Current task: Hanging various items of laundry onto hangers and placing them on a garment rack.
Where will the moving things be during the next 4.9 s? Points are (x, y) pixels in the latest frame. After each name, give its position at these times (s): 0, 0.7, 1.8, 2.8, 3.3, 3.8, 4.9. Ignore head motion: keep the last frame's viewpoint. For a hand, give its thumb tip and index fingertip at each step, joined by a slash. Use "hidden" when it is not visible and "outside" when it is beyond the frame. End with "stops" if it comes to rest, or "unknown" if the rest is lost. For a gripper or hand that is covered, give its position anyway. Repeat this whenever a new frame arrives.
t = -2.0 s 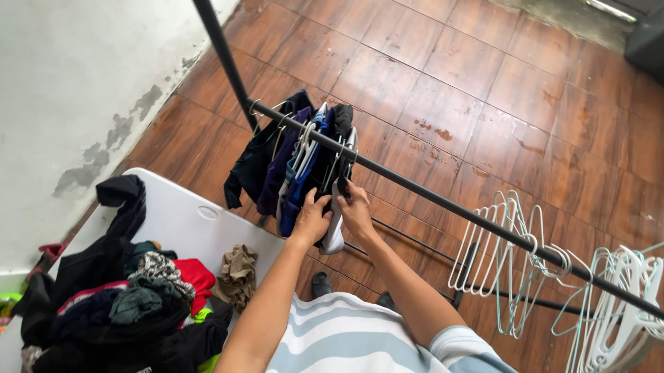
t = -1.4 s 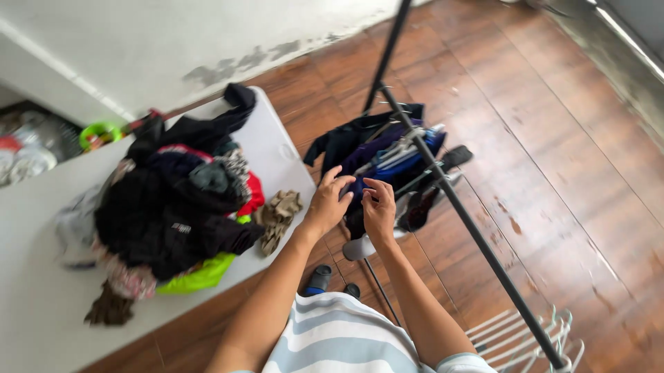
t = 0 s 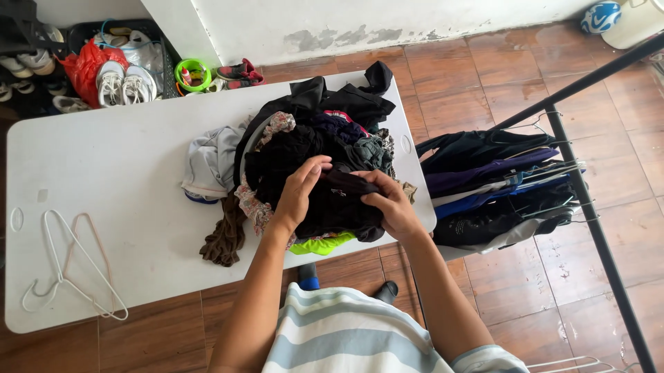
grey shorts with black waistband on a hanger: (510, 232) (510, 232) (510, 232) (510, 232) (510, 232) (510, 232) (519, 254)
dark brown shirt with printed label: (340, 202) (355, 181) (469, 182) outside outside outside outside
left hand: (316, 164)/(327, 159) (320, 141)/(320, 153) (500, 264)/(519, 202) (645, 357)/outside (642, 350)/(658, 353) (576, 351)/(611, 372) (482, 275)/(485, 276)
right hand: (364, 199)/(361, 186) (412, 161)/(407, 145) (469, 202)/(453, 182) outside outside outside outside

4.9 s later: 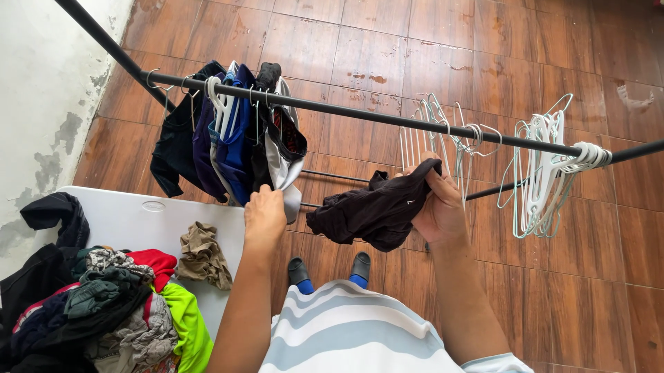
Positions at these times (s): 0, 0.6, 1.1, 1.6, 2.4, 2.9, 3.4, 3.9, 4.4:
grey shorts with black waistband on a hanger: (284, 150) (298, 135) stops
dark brown shirt with printed label: (376, 209) (367, 206) (346, 192) (338, 190) (356, 219) (384, 218) (383, 202) (403, 216) (391, 213)
pale green wire hanger: (438, 135) (438, 135) (438, 135) (438, 135) (438, 135) (438, 135) (451, 145) (442, 154) (450, 166)
left hand: (277, 204)/(280, 200) (322, 201)/(325, 200) (295, 166)/(302, 159) (270, 154)/(274, 148) (296, 202)/(297, 198) (361, 216)/(357, 205) (393, 213)/(395, 201) stops
right hand: (433, 166)/(426, 173) (424, 166)/(426, 169) (411, 203)/(418, 194) (417, 194)/(421, 186) (412, 211)/(409, 203) (427, 211)/(423, 202) (445, 166)/(456, 157) (432, 161)/(433, 167) (442, 169)/(444, 163)

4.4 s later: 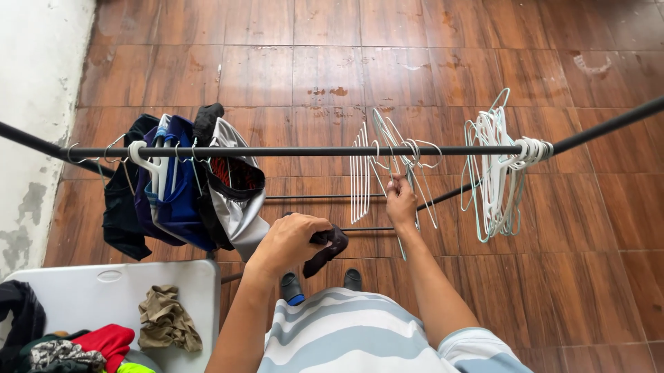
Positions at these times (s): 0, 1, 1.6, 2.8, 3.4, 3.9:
dark brown shirt with printed label: (325, 249) (301, 252) (296, 253) (253, 258) (255, 248) (276, 246)
pale green wire hanger: (394, 181) (352, 239) (317, 210) (281, 183) (231, 158) (249, 180)
left hand: (328, 244)/(327, 232) (300, 242)/(307, 228) (287, 251)/(300, 246) (245, 248)/(238, 231) (217, 205)/(209, 199) (228, 223)/(222, 222)
right hand: (391, 182)/(393, 176) (366, 243)/(373, 254) (347, 218)/(339, 225) (339, 200)/(308, 221) (297, 258)/(291, 255) (338, 201)/(327, 201)

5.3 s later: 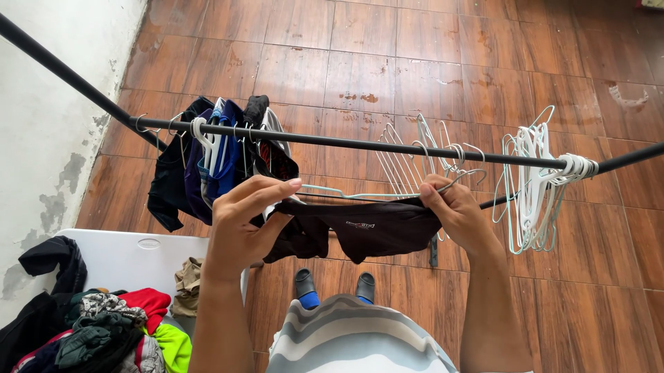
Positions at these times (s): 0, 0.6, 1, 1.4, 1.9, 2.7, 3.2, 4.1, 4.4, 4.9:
dark brown shirt with printed label: (353, 226) (354, 228) (357, 229) (351, 226) (345, 217) (336, 217) (345, 213) (327, 228) (319, 224) (317, 189)
pale green wire hanger: (363, 199) (375, 212) (364, 211) (362, 205) (351, 197) (349, 193) (358, 184) (333, 186) (323, 184) (316, 180)
left hand: (294, 211)/(297, 182) (297, 219)/(300, 210) (321, 217)/(335, 203) (355, 205)/(351, 202) (341, 201)/(333, 200) (344, 190)/(340, 184) (279, 188)/(276, 202) (315, 225)/(308, 224) (325, 214)/(315, 217) (318, 216)/(312, 211)
right hand: (424, 187)/(427, 207) (403, 197)/(409, 201) (384, 199)/(394, 206) (377, 226)/(383, 200) (394, 194)/(392, 178) (366, 192)/(358, 184) (399, 172)/(392, 162) (338, 164)/(339, 148) (319, 182)/(315, 164) (304, 211)/(309, 192)

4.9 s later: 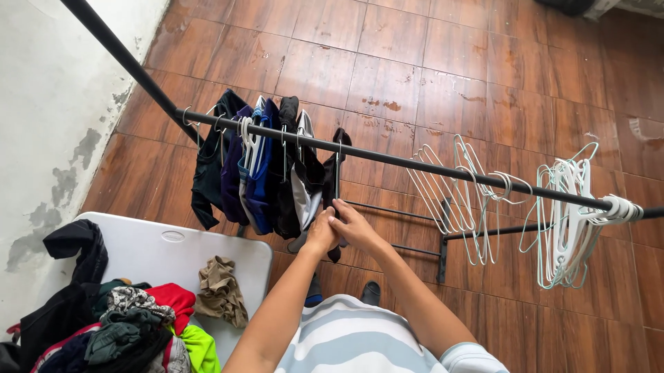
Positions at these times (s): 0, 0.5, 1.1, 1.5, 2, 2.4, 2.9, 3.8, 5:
black garment with cream tag: hidden outside outside outside outside outside outside outside (378, 277)
left hand: (341, 223)/(334, 218) (327, 221)/(322, 212) (286, 261)/(276, 253) (216, 369)/(201, 364) outside outside outside outside (376, 295)/(380, 277)
right hand: (330, 218)/(334, 198) (327, 214)/(322, 200) (301, 241)/(291, 232) (238, 318)/(225, 315) outside outside outside outside (420, 282)/(418, 237)

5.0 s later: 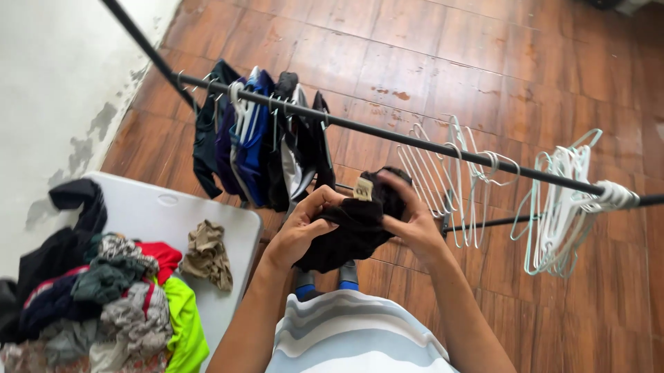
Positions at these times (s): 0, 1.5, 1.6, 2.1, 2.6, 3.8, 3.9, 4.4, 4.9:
black garment with cream tag: (351, 226) (369, 219) (369, 224) (371, 217) (367, 229) (366, 233) (361, 230) (373, 236) (393, 235)
left hand: (334, 224)/(339, 206) (325, 191)/(324, 180) (327, 193)/(326, 184) (317, 188)/(316, 178) (311, 183)/(304, 174) (364, 215)/(355, 213) (379, 217)/(368, 219) (413, 219)/(428, 207) (429, 231)/(424, 218)
right hand: (381, 221)/(382, 177) (423, 225)/(412, 214) (421, 228)/(415, 213) (428, 232)/(431, 223) (441, 230)/(442, 223) (431, 234)/(433, 222) (445, 220)/(449, 210) (473, 194)/(483, 185) (483, 188)/(483, 185)

